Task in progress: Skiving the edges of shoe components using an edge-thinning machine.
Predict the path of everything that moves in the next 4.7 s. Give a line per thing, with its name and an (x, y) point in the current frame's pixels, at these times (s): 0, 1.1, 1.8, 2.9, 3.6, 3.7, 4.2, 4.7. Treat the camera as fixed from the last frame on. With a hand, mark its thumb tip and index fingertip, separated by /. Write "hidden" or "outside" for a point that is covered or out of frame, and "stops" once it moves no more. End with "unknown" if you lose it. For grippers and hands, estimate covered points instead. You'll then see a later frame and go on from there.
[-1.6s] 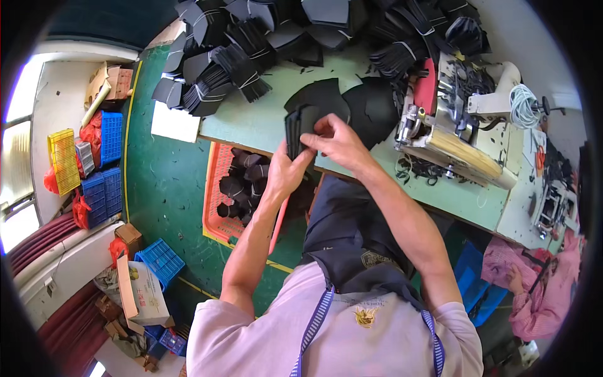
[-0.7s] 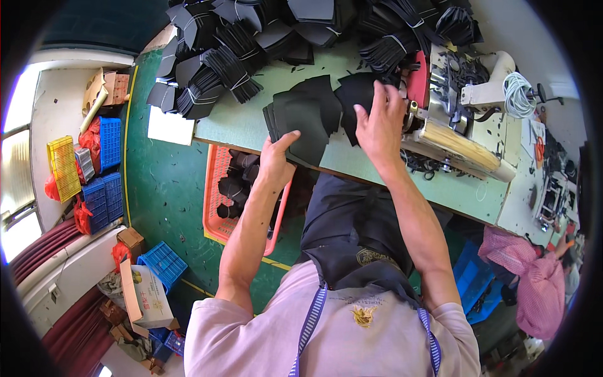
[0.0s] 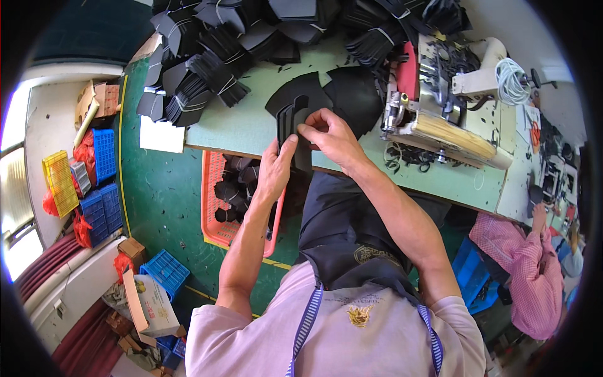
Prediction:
stack of black shoe pieces: (295, 127) (289, 127) (293, 125) (300, 117) (289, 109) (287, 111) (299, 128) (294, 116)
left hand: (294, 137)/(298, 135) (278, 129)/(284, 125) (285, 125)/(290, 119) (293, 120)/(299, 118) (290, 115)/(267, 107) (288, 120)/(267, 107) (295, 138)/(286, 100) (292, 122)/(273, 103)
right hand: (297, 126)/(307, 128) (311, 123)/(317, 117) (353, 93)/(368, 79) (318, 108)/(320, 100) (296, 133)/(304, 113) (295, 137)/(305, 115) (314, 129)/(309, 96) (301, 120)/(302, 105)

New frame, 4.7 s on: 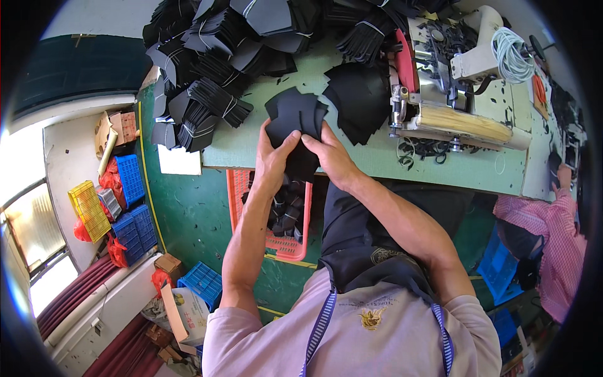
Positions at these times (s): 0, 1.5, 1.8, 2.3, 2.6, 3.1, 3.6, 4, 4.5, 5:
stack of black shoe pieces: (297, 127) (323, 142) (392, 141) (412, 136) (405, 132) (426, 127) (431, 128) (438, 130) (436, 133) (445, 133)
left hand: (295, 134)/(276, 117) (304, 119)/(317, 84) (392, 130)/(391, 90) (417, 105)/(405, 96) (415, 99)/(399, 92) (426, 96)/(417, 93) (433, 96)/(421, 91) (428, 96)/(418, 91) (430, 98)/(412, 90) (435, 95)/(423, 93)
right hand: (301, 132)/(303, 115) (332, 160)/(322, 133) (403, 143)/(383, 129) (436, 140)/(425, 130) (439, 138)/(428, 129) (448, 143)/(446, 127) (450, 145)/(447, 130) (452, 148)/(452, 134) (455, 153)/(455, 136) (458, 156)/(458, 138)

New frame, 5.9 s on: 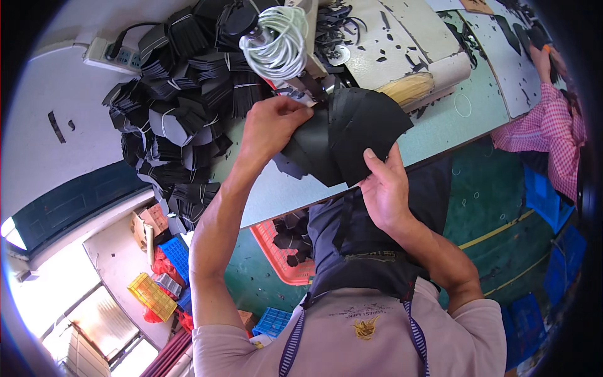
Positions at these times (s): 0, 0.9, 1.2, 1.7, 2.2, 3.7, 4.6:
stack of black shoe pieces: (349, 135) (360, 159) (371, 185) (371, 164) (354, 260) (349, 131) (342, 130)
left hand: (308, 112)/(301, 108) (340, 168)/(329, 132) (353, 210)/(343, 153) (339, 207)/(305, 151) (349, 275)/(350, 236) (324, 111)/(318, 113) (316, 118)/(310, 112)
right hand: (368, 151)/(372, 125) (382, 179)/(375, 140) (394, 195)/(368, 164) (395, 196)/(375, 150) (366, 270)/(353, 235) (384, 132)/(386, 126) (384, 134)/(389, 126)

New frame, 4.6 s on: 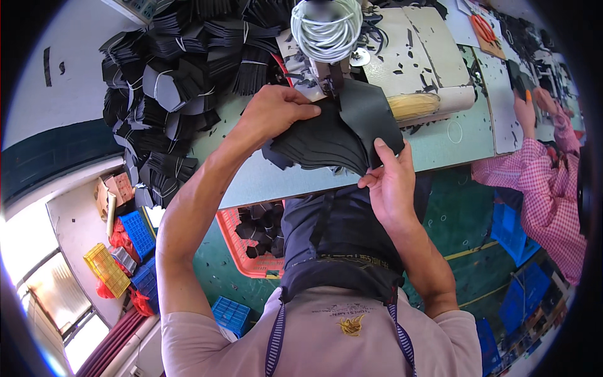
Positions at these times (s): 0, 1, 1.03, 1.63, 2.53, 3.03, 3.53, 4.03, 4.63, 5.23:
stack of black shoe pieces: (341, 130) (351, 127) (351, 127) (368, 124) (351, 147) (333, 262) (339, 177) (307, 131) (321, 129) (324, 127)
left hand: (318, 112)/(311, 105) (318, 114)/(312, 111) (316, 115)/(309, 111) (328, 111)/(318, 105) (356, 175)/(346, 149) (312, 264)/(314, 240) (322, 173)/(332, 146) (316, 107)/(306, 112) (319, 107)/(308, 104) (320, 109)/(315, 104)
right hand: (383, 142)/(386, 136) (393, 141)/(395, 132) (391, 142)/(393, 133) (403, 144)/(403, 133) (356, 193)/(372, 156) (334, 259)/(326, 231) (354, 175)/(355, 157) (387, 109)/(382, 86) (392, 114)/(386, 102) (387, 103)/(377, 91)

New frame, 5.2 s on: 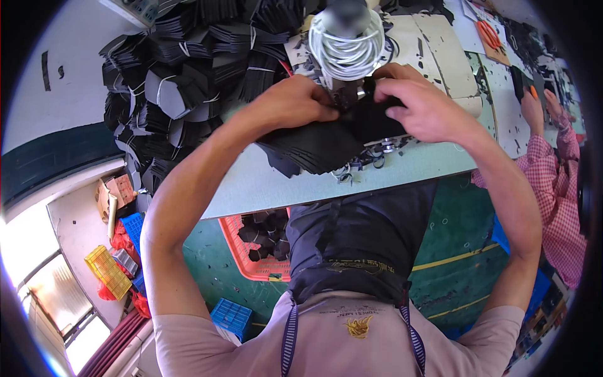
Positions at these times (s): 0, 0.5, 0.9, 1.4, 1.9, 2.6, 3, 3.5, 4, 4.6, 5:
stack of black shoe pieces: (332, 137) (329, 136) (330, 135) (342, 134) (349, 135) (370, 124) (377, 120) (382, 133) (402, 110) (479, 142) (463, 144)
stack of black shoe pieces: (282, 165) (282, 165) (282, 165) (282, 165) (282, 165) (282, 165) (282, 165) (282, 165) (282, 165) (271, 133) (265, 156)
left hand: (327, 119)/(322, 113) (325, 122)/(320, 113) (327, 122)/(323, 113) (325, 127)/(324, 114) (324, 121)/(314, 117) (323, 122)/(316, 115) (315, 132)/(322, 121) (325, 120)/(317, 115) (276, 137)/(272, 149) (278, 130)/(262, 131) (267, 173)/(246, 154)
right hand: (394, 113)/(385, 101) (398, 113)/(384, 98) (399, 112)/(381, 98) (398, 112)/(382, 94) (412, 116)/(391, 101) (417, 116)/(395, 95) (411, 116)/(391, 92) (418, 129)/(394, 111) (433, 111)/(407, 78) (484, 138)/(488, 129) (460, 150)/(468, 140)

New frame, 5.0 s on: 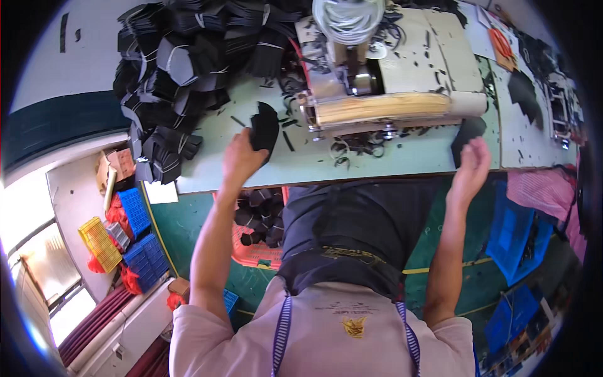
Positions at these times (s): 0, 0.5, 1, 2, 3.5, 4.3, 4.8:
stack of black shoe pieces: (264, 132) (281, 193) (298, 223) (325, 127) (353, 117) (361, 113) (371, 111)
left hand: (265, 152)/(247, 132) (277, 182)/(281, 140) (304, 216)/(322, 169) (318, 99)/(308, 98) (320, 98)/(312, 94) (323, 98)/(316, 89) (323, 99)/(315, 96)
right hand: (460, 146)/(469, 137) (316, 185)/(299, 169) (315, 228)/(295, 217) (345, 134)/(341, 127) (366, 139)/(369, 126) (375, 139)/(378, 124) (380, 141)/(385, 124)

